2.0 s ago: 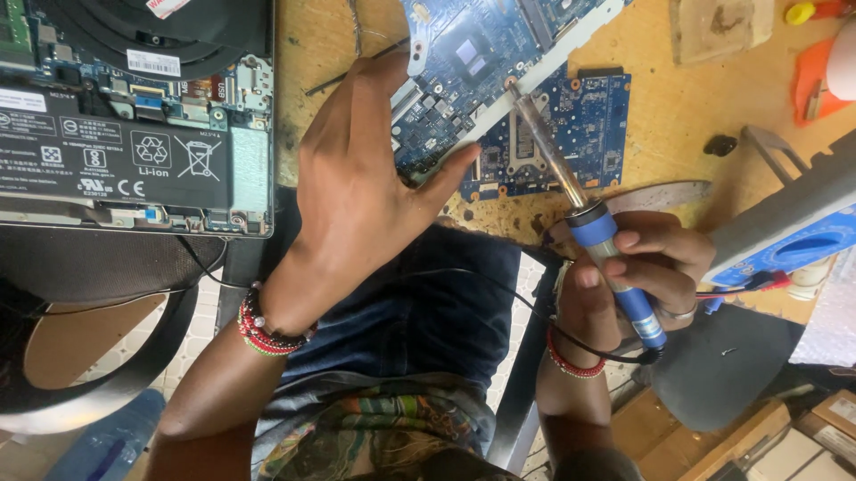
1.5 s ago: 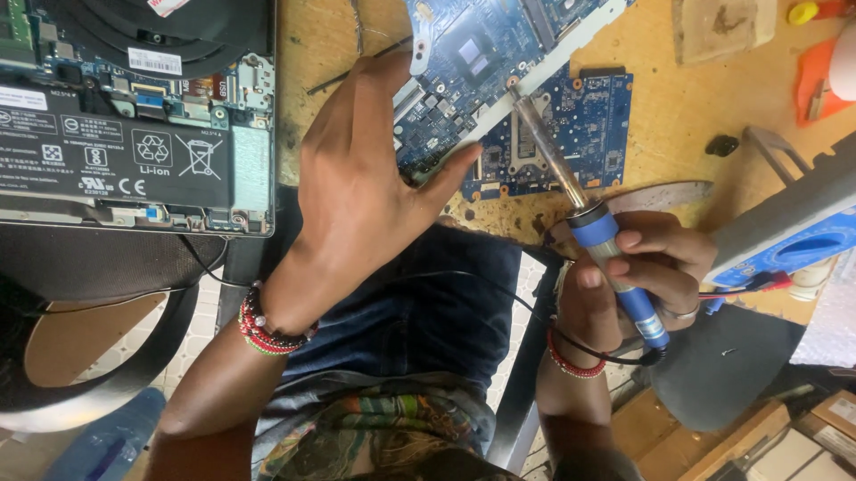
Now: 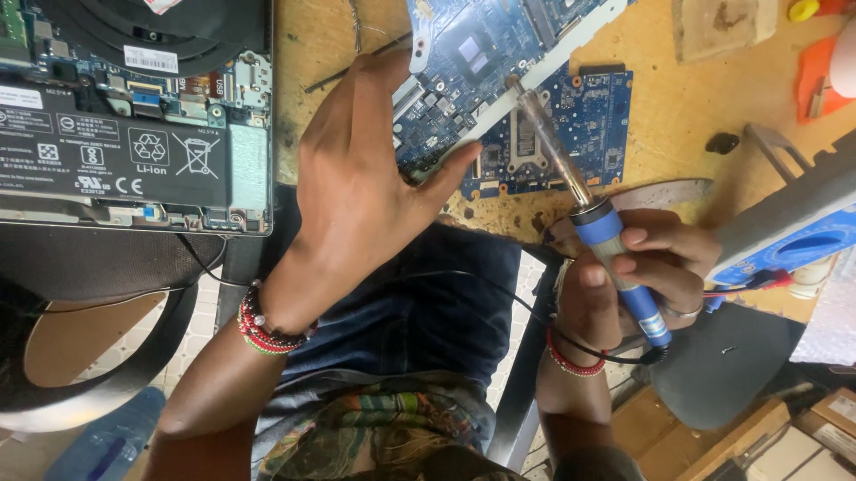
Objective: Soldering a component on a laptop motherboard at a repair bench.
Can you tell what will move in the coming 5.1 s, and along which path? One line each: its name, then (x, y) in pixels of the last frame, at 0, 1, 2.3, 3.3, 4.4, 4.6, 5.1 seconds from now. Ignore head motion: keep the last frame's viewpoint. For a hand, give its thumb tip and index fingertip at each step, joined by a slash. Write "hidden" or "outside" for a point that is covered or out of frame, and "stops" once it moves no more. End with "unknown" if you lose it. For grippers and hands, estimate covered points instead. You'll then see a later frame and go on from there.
blue laptop motherboard with silver edge strip: (486, 39) (488, 40) (487, 40) outside outside outside outside
blue-handled soldering iron: (594, 219) (590, 220) (593, 220) (622, 229) (648, 206) (660, 203) (696, 198)
left hand: (470, 139)/(408, 59) (472, 138)/(410, 60) (472, 136)/(407, 66) (469, 149)/(387, 47) (470, 140)/(384, 49) (477, 148)/(397, 43) (485, 154)/(405, 45)
right hand: (598, 270)/(625, 275) (589, 265)/(619, 271) (592, 268)/(620, 273) (610, 275)/(640, 281) (634, 262)/(663, 263) (646, 258)/(677, 262) (701, 276)/(710, 255)

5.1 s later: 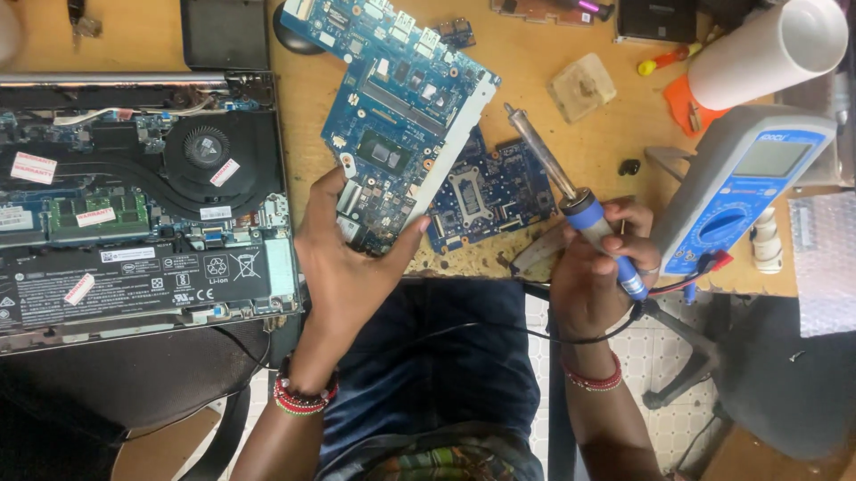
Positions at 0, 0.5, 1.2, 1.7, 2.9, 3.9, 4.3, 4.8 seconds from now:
blue-handled soldering iron: (580, 210) (578, 201) (594, 204) (589, 204) (580, 226) (542, 241) (536, 237) (534, 237)
left hand: (424, 217)/(353, 167) (426, 221)/(357, 172) (424, 221)/(357, 171) (424, 232)/(362, 174) (414, 213)/(337, 176) (384, 202)/(349, 174) (390, 201)/(358, 177) (392, 202)/(359, 176)
right hand: (603, 263)/(609, 247) (594, 253)/(606, 242) (601, 259)/(629, 233) (610, 248)/(626, 224) (599, 235)/(620, 241) (575, 267)/(598, 255) (561, 267)/(590, 252) (558, 259)/(588, 253)

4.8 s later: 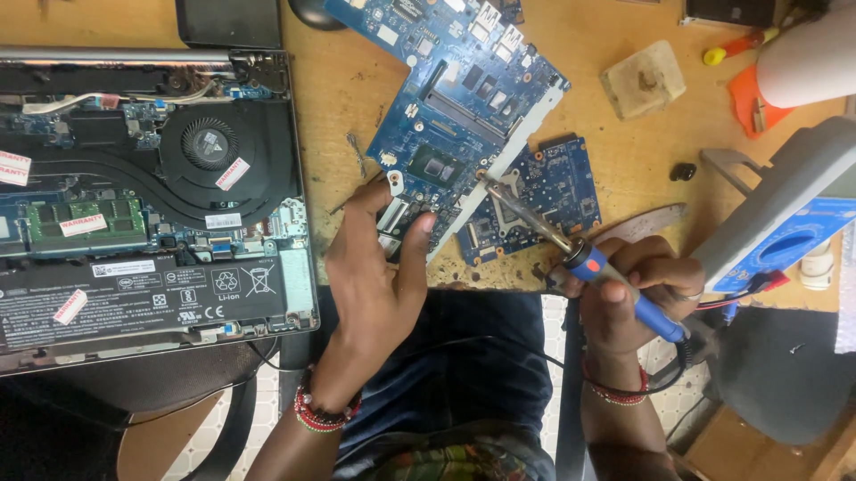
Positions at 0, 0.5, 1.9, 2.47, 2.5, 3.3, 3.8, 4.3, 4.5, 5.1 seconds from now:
blue-handled soldering iron: (584, 259) (586, 260) (628, 256) (594, 260) (593, 261) (555, 264) stops
left hand: (429, 218)/(392, 189) (427, 218)/(393, 192) (427, 226)/(396, 199) (433, 221)/(400, 200) (433, 221)/(401, 200) (440, 218)/(403, 198) stops
right hand: (616, 290)/(646, 280) (621, 291)/(648, 280) (659, 292)/(680, 277) (612, 298)/(644, 293) (607, 298)/(641, 294) (548, 300)/(588, 306) (545, 301)/(584, 308) stops

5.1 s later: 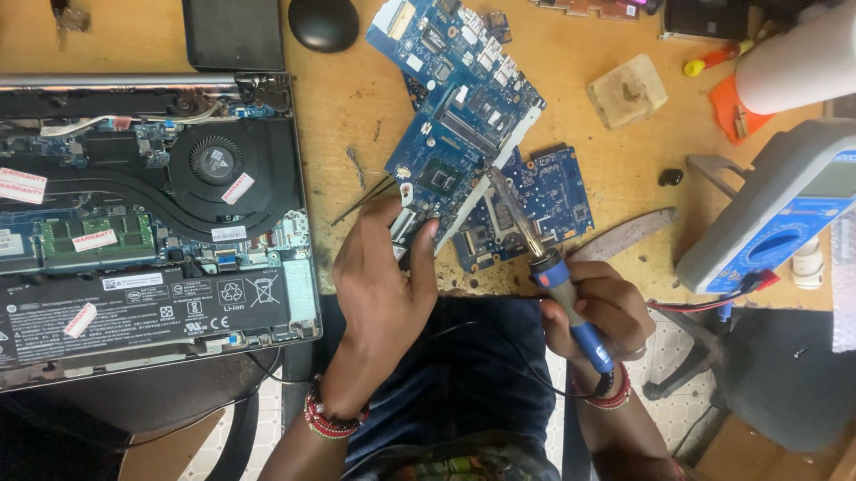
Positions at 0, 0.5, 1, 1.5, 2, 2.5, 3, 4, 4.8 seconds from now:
blue laptop motherboard with silver edge strip: (461, 132) (461, 132) (434, 124) (428, 124) (429, 124) (432, 127) (442, 132) (436, 146) (443, 146)
blue-handled soldering iron: (550, 270) (551, 275) (564, 281) (563, 278) (558, 277) (558, 277) (583, 282) (560, 285) (561, 286)
left hand: (438, 221)/(405, 202) (435, 223)/(403, 205) (409, 222)/(378, 199) (409, 222)/(377, 205) (411, 223)/(378, 209) (414, 223)/(381, 209) (421, 235)/(386, 207) (411, 246)/(379, 222) (413, 243)/(382, 222)
right hand: (540, 306)/(579, 311) (547, 309)/(582, 313) (554, 315)/(593, 316) (557, 312)/(592, 308) (558, 310)/(602, 300) (551, 310)/(585, 304) (582, 317)/(627, 311) (557, 319)/(585, 315) (563, 321)/(592, 315)

